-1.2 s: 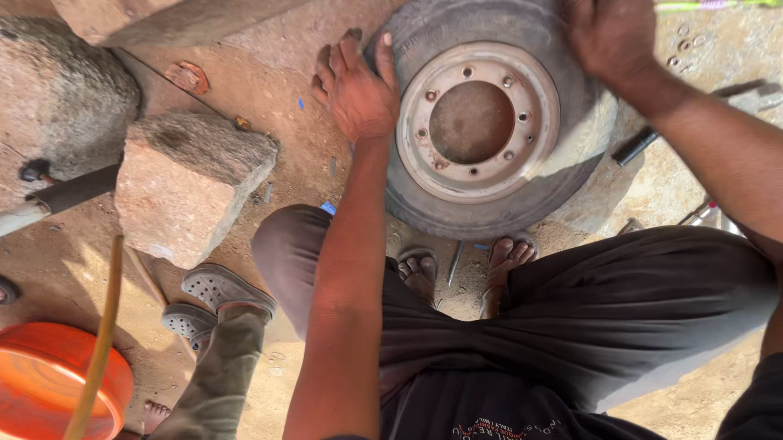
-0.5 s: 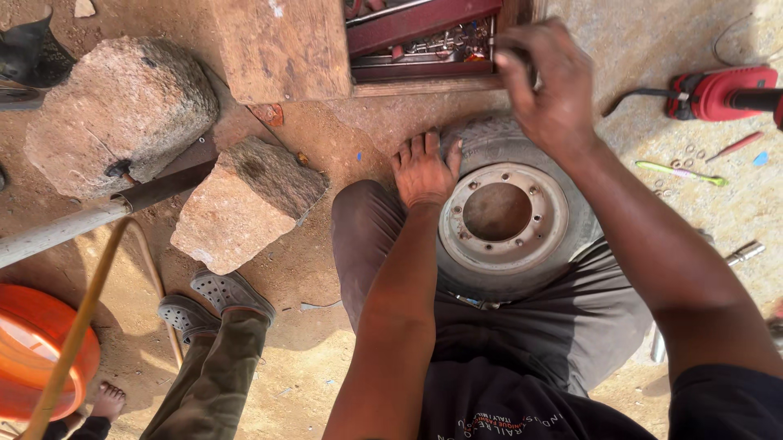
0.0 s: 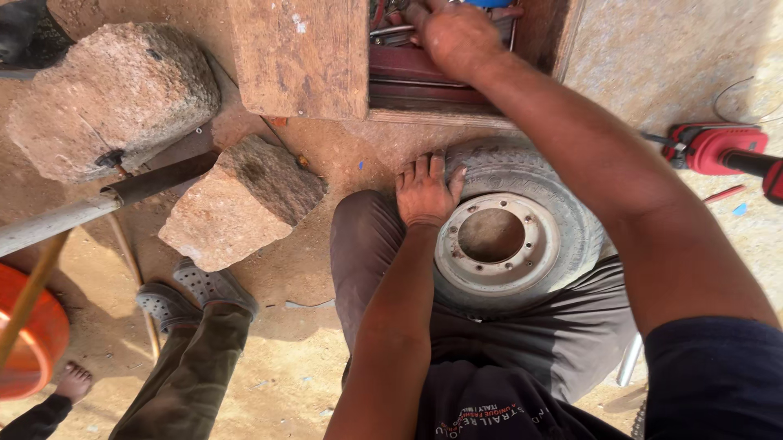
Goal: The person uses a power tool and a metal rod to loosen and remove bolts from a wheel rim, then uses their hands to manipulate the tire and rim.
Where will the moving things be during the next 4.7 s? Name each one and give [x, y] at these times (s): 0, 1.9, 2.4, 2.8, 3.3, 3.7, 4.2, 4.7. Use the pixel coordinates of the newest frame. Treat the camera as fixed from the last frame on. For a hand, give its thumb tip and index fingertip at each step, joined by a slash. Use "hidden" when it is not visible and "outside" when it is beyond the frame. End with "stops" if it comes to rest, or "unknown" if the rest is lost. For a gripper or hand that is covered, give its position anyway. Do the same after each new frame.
long metal pry rod: hidden hidden [620, 269] [597, 214] [556, 227] [638, 276] [607, 291] [603, 317]
left hand: [462, 169]/[436, 152] [460, 188]/[436, 176] [460, 189]/[438, 177] [461, 183]/[436, 169] [460, 182]/[436, 168] [459, 179]/[437, 170] [465, 177]/[439, 167] [464, 171]/[437, 158]
right hand: [417, 45]/[411, 18] [545, 159]/[546, 152] outside/[760, 250] [740, 179]/[684, 194] [677, 220]/[644, 220] outside/[740, 257] [732, 289]/[688, 289] [729, 340]/[694, 322]

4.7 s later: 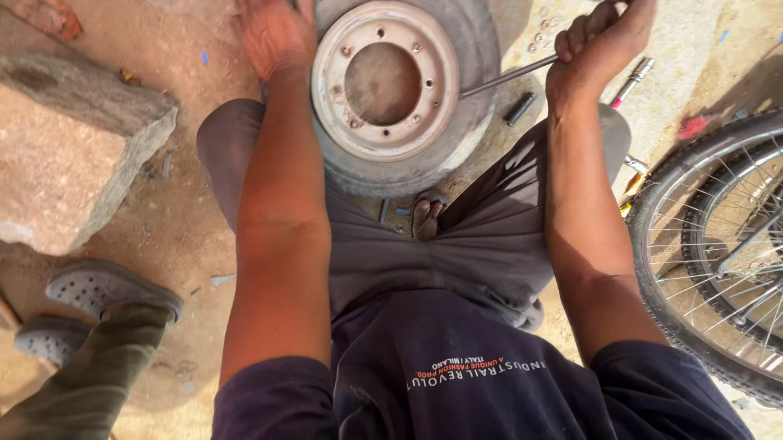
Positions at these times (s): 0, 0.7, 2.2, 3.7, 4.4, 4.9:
white metal rim half: [385, 81] [380, 74] [369, 64] [372, 52] [367, 50] [442, 28]
long metal pry rod: [524, 71] hidden [464, 145] stops
left hand: outside outside outside outside [395, 74]/[369, 47] [425, 65]/[412, 42]
right hand: outside/[613, 10] [564, 16]/[554, 30] [429, 32]/[438, 36] [437, 20]/[449, 33] [428, 36]/[439, 29] [529, 38]/[533, 33]

